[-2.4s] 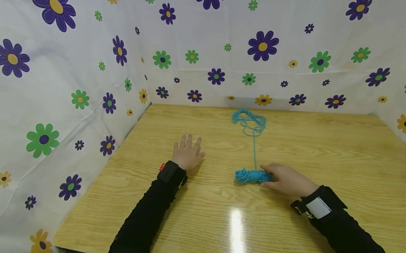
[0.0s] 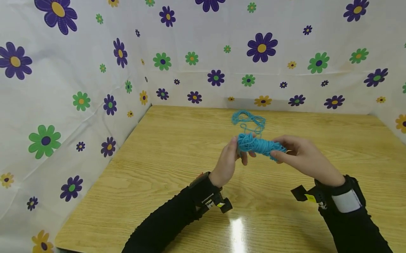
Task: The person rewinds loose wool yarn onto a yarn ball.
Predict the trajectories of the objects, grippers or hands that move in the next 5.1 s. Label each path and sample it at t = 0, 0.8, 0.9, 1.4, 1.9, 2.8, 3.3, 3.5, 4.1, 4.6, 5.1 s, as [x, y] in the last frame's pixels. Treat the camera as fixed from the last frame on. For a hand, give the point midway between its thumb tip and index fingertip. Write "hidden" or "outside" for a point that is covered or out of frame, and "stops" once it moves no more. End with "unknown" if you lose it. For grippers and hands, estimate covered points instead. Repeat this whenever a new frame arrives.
blue yarn skein with loose end: [261, 146] [270, 137] [269, 138] [264, 138] [264, 143] [264, 170] [259, 162] [262, 155] [262, 136] [269, 136] [268, 157]
left hand: [237, 135] [242, 150] [246, 154] [259, 163] [257, 159] [245, 156] [241, 151] [241, 150] [248, 155] [249, 156] [239, 155]
right hand: [259, 148] [268, 140] [267, 140] [262, 141] [262, 145] [262, 163] [256, 157] [257, 151] [260, 137] [268, 135] [265, 146]

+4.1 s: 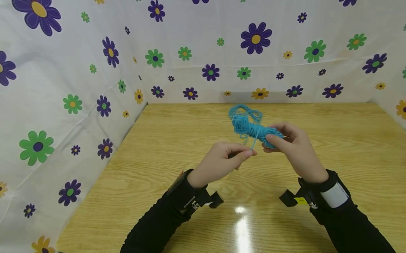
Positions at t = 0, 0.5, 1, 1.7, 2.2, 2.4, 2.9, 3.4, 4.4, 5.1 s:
blue yarn skein with loose end: [258, 131] [264, 132] [264, 153] [256, 160] [259, 146] [254, 141] [256, 135] [265, 136] [259, 172] [258, 147]
left hand: [243, 152] [245, 152] [235, 152] [237, 151] [239, 149] [242, 150] [248, 154] [247, 153] [238, 153] [239, 151]
right hand: [256, 133] [263, 131] [260, 142] [253, 151] [253, 143] [253, 139] [257, 134] [264, 133] [257, 162] [256, 145]

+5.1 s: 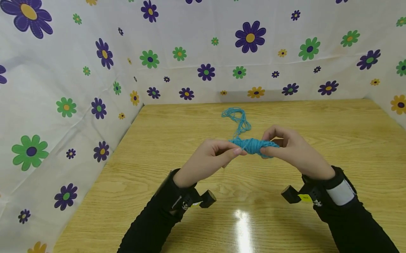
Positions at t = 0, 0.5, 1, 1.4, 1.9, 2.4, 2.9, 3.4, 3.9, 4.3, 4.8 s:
blue yarn skein with loose end: [254, 146] [255, 130] [263, 134] [265, 154] [260, 170] [252, 162] [252, 143] [257, 128] [271, 127] [272, 139] [268, 157]
left hand: [234, 151] [238, 151] [238, 153] [233, 151] [230, 152] [231, 151] [234, 150] [239, 153] [237, 153] [232, 149] [226, 148]
right hand: [252, 144] [256, 132] [263, 130] [259, 141] [253, 153] [249, 151] [251, 140] [260, 129] [269, 125] [268, 130] [261, 142]

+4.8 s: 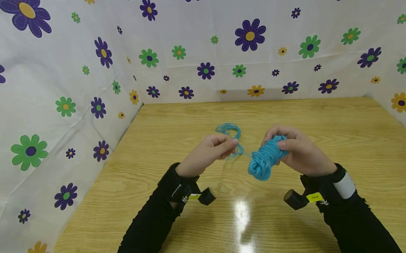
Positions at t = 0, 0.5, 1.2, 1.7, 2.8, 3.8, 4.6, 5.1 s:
blue yarn skein with loose end: [268, 156] [255, 170] [252, 144] [256, 123] [259, 156] [245, 161] [249, 140] [255, 126]
left hand: [226, 147] [226, 146] [231, 142] [235, 144] [228, 145] [233, 148] [235, 149] [239, 148]
right hand: [261, 141] [250, 154] [246, 140] [257, 125] [252, 141] [240, 150] [247, 134] [255, 126]

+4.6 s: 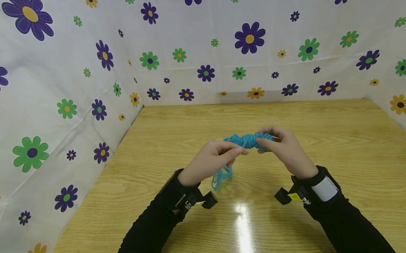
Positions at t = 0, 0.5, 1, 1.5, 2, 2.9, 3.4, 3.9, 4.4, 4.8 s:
blue yarn skein with loose end: [249, 141] [255, 128] [265, 122] [270, 131] [255, 166] [253, 144] [261, 124] [279, 111] [286, 108] [278, 120]
left hand: [236, 151] [239, 149] [235, 147] [224, 144] [217, 137] [222, 143] [234, 151] [232, 150] [223, 146] [217, 143]
right hand: [247, 136] [255, 127] [266, 124] [267, 125] [250, 152] [248, 139] [260, 123] [280, 115] [285, 112] [278, 118]

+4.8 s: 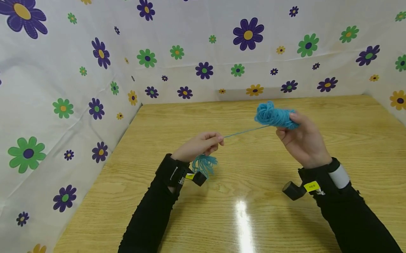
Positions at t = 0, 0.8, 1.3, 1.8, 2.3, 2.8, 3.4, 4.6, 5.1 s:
blue yarn skein with loose end: [277, 117] [255, 166] [246, 148] [252, 125] [260, 124] [277, 113] [275, 120] [243, 159] [255, 123]
left hand: [215, 141] [213, 136] [219, 142] [232, 152] [235, 151] [222, 143] [209, 147] [213, 138] [234, 154]
right hand: [277, 116] [246, 152] [244, 141] [253, 124] [260, 122] [277, 116] [276, 120] [239, 150] [255, 124]

